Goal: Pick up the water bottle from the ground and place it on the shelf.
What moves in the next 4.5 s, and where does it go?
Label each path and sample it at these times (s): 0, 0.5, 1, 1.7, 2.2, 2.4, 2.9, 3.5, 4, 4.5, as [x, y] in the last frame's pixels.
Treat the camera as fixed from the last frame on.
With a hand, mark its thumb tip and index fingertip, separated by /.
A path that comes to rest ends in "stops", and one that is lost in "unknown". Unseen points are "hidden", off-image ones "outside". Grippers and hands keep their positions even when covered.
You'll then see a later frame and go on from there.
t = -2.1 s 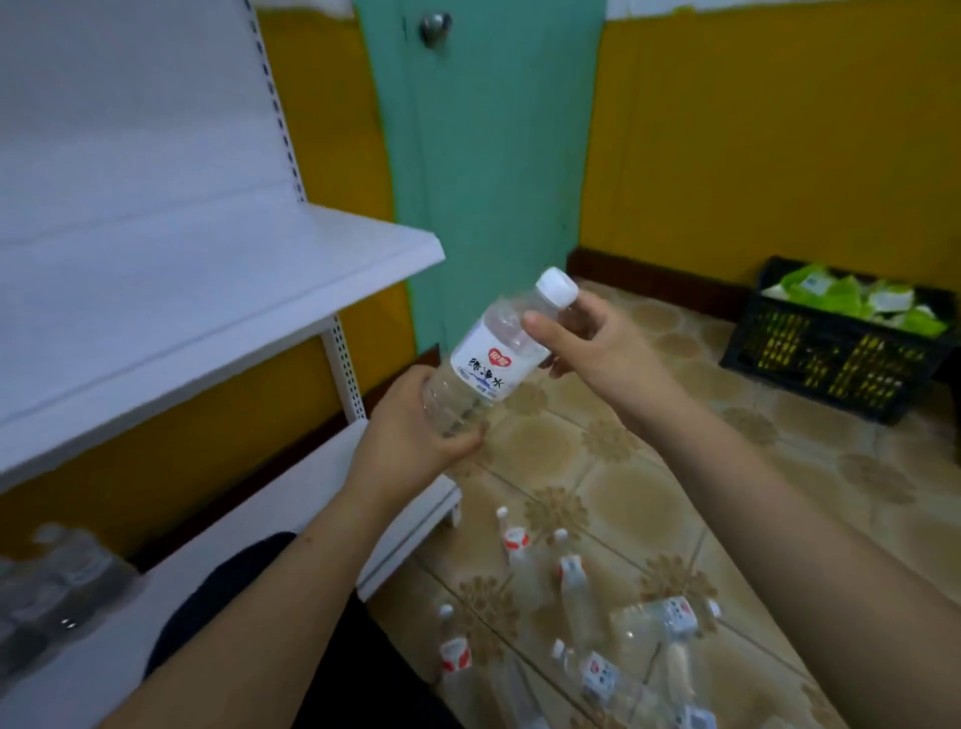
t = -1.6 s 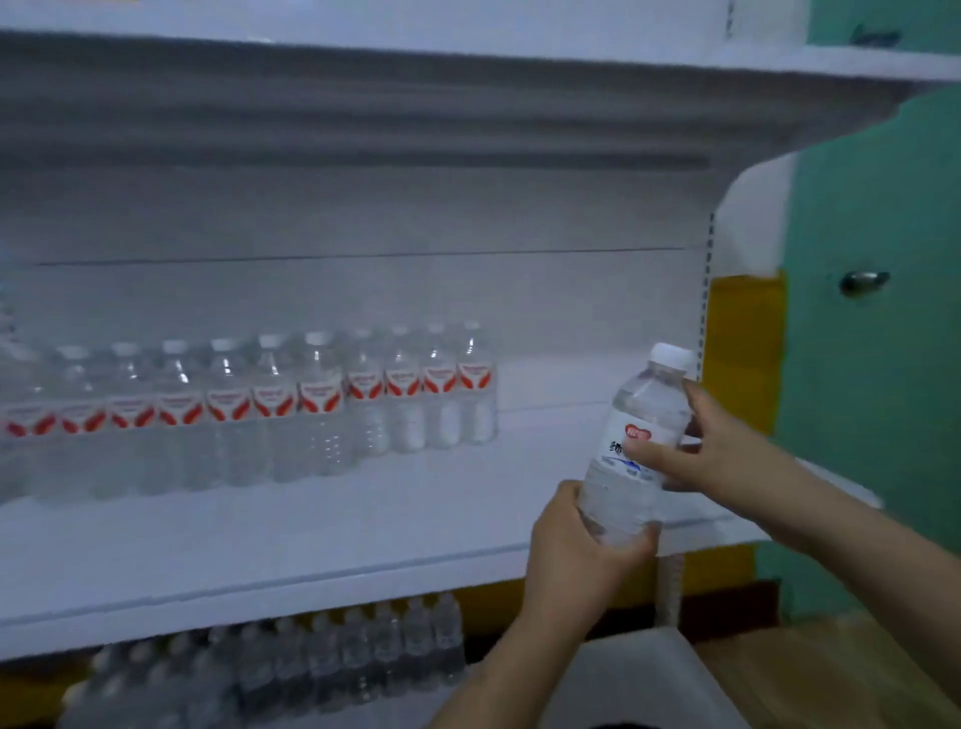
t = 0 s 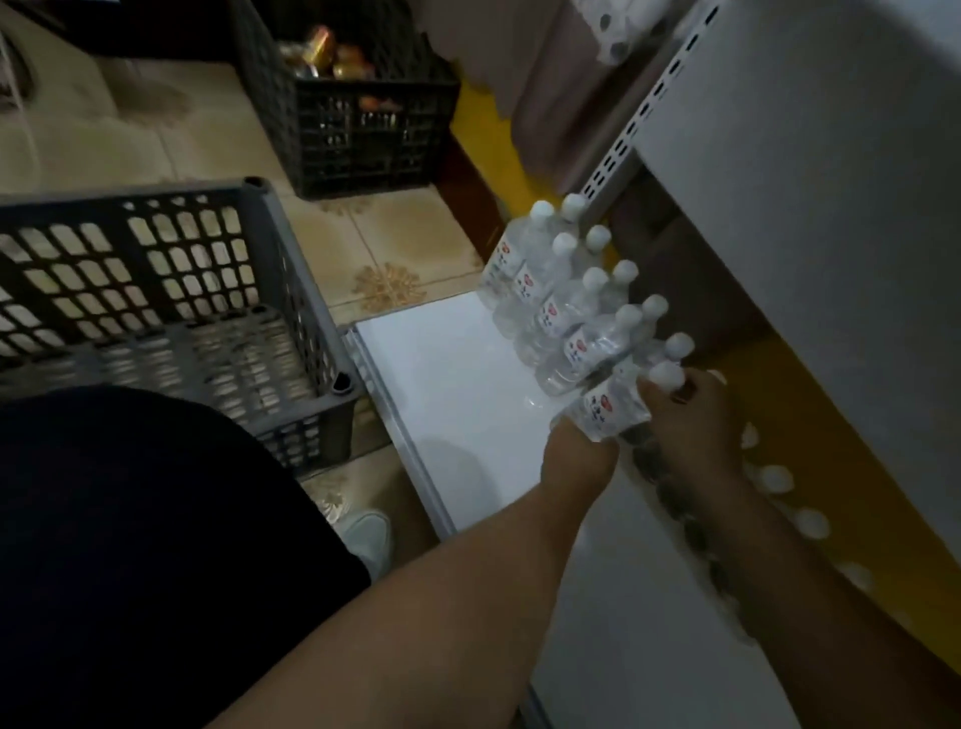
white-label water bottle with heart logo: [613, 403] [604, 386] stops
left hand: [605, 433]/[600, 420] [610, 435]/[593, 394] [610, 468]/[590, 406] outside unknown
right hand: [641, 377]/[647, 387] [629, 360]/[639, 363] [650, 357]/[672, 353] unknown

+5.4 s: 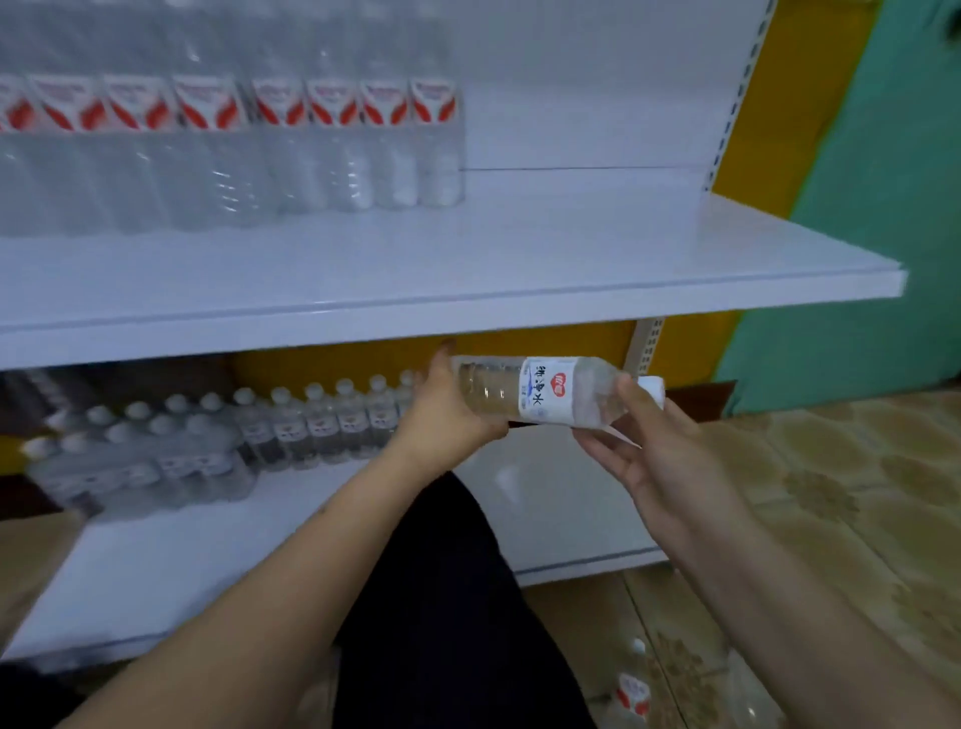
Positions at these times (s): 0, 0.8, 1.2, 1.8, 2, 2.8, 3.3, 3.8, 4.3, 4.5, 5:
white-label water bottle with heart logo: [548, 391] [296, 440] [254, 446] [249, 446] [248, 446] [256, 450] stops
white-label water bottle with heart logo: outside outside outside outside outside outside outside outside outside outside [739, 726]
left hand: [514, 423]/[453, 343] [261, 493]/[268, 491] [246, 482]/[246, 479] [253, 472]/[242, 462] [250, 472]/[241, 465] [377, 430]/[372, 419] [674, 601]/[655, 581] outside/[652, 724] outside outside outside/[699, 724]
right hand: [619, 381]/[601, 380] [244, 419]/[260, 414] [212, 433]/[231, 431] [222, 424]/[229, 412] [222, 422]/[236, 413] [301, 341]/[329, 331] [679, 461]/[681, 464] outside outside outside [754, 721]/[744, 708]

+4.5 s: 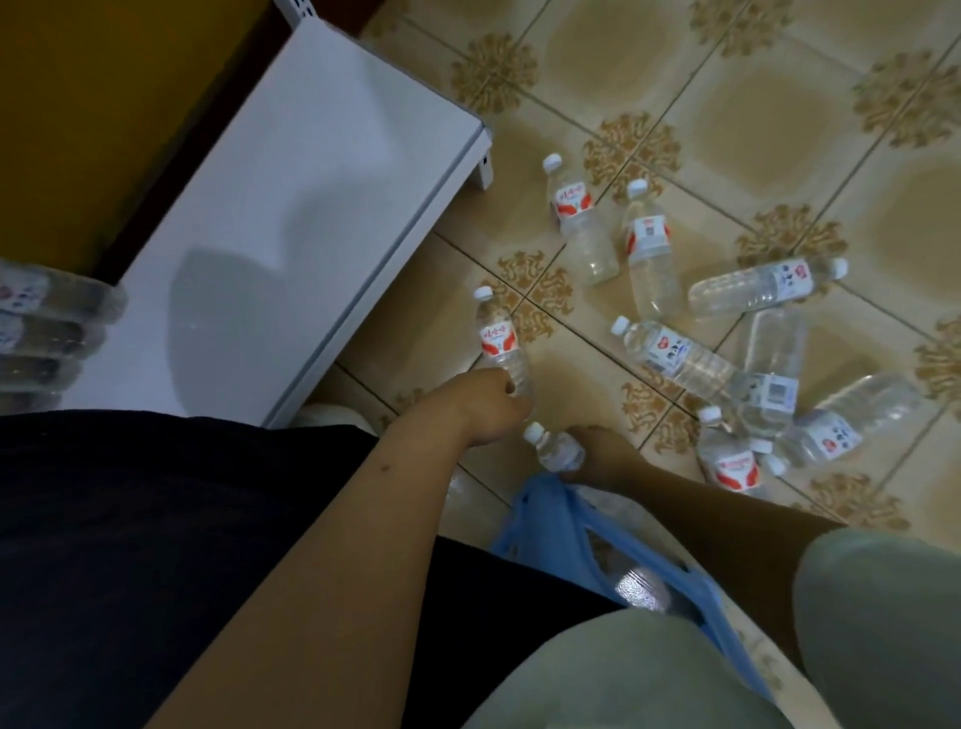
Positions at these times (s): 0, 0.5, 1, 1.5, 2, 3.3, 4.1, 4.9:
white-label water bottle with heart logo: [566, 454] [559, 350] [468, 262] outside outside outside hidden hidden
left hand: [528, 396]/[517, 392] [550, 395]/[532, 366] [510, 373]/[486, 318] [46, 295]/outside outside outside outside [443, 366]/[434, 345]
right hand: [558, 478]/[566, 455] [580, 316]/[571, 308] [512, 114]/[491, 147] outside outside outside outside [540, 383]/[575, 361]

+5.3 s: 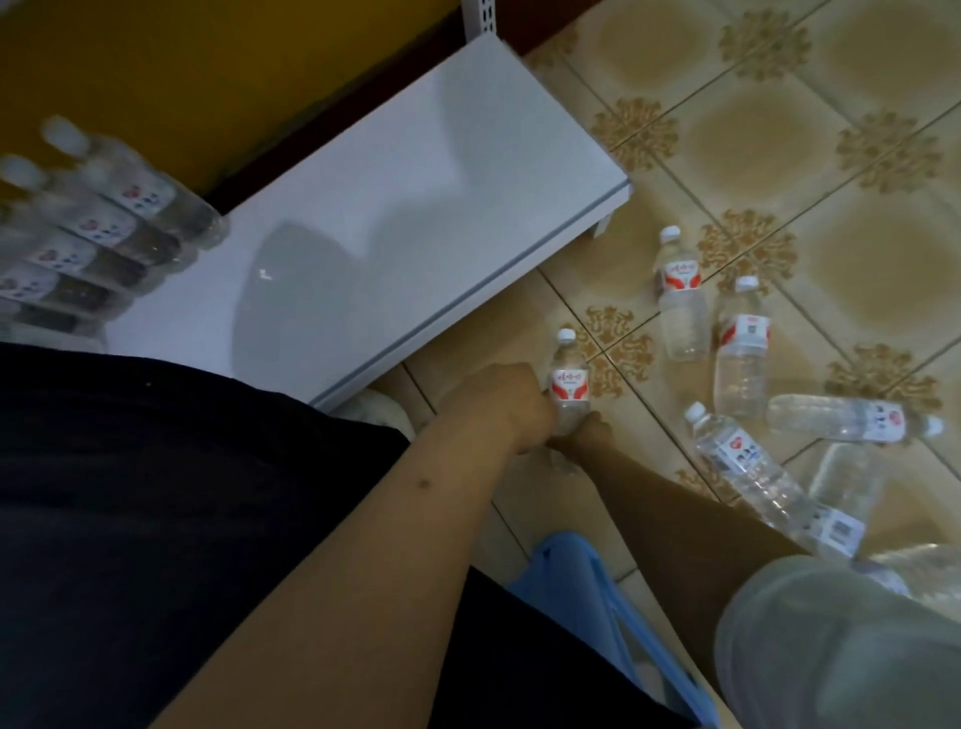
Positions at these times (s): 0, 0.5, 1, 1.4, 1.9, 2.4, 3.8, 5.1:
red-label water bottle: [569, 397] [557, 397] [476, 313] [292, 282] hidden hidden hidden hidden
red-label water bottle: [781, 659] [781, 659] [781, 659] hidden hidden hidden hidden [786, 585]
left hand: [558, 396]/[530, 377] [534, 355]/[516, 350] [513, 280]/[487, 294] [255, 206]/[266, 187] unknown
right hand: [545, 450]/[570, 440] [551, 419]/[553, 420] [493, 402]/[486, 347] [390, 476]/[366, 380] unknown

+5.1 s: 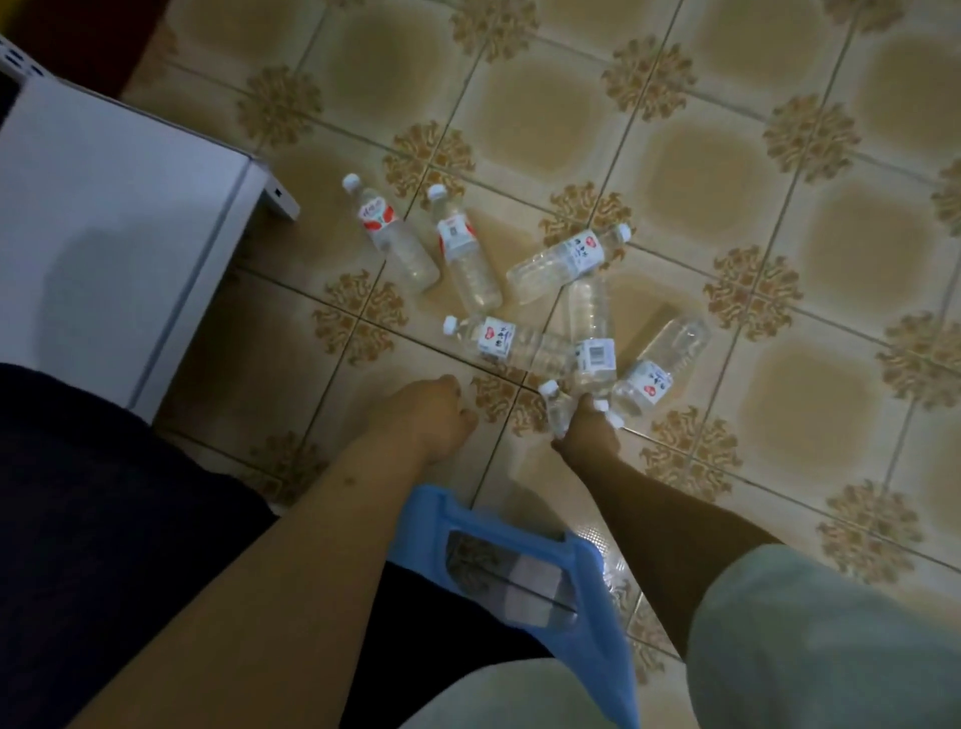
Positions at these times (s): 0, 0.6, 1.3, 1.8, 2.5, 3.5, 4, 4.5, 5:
red-label water bottle: [571, 424] [513, 370] hidden hidden hidden hidden hidden hidden hidden
left hand: [471, 408]/[451, 390] [524, 415]/[469, 355] unknown
right hand: [558, 435]/[581, 407] [508, 333]/[530, 314] unknown

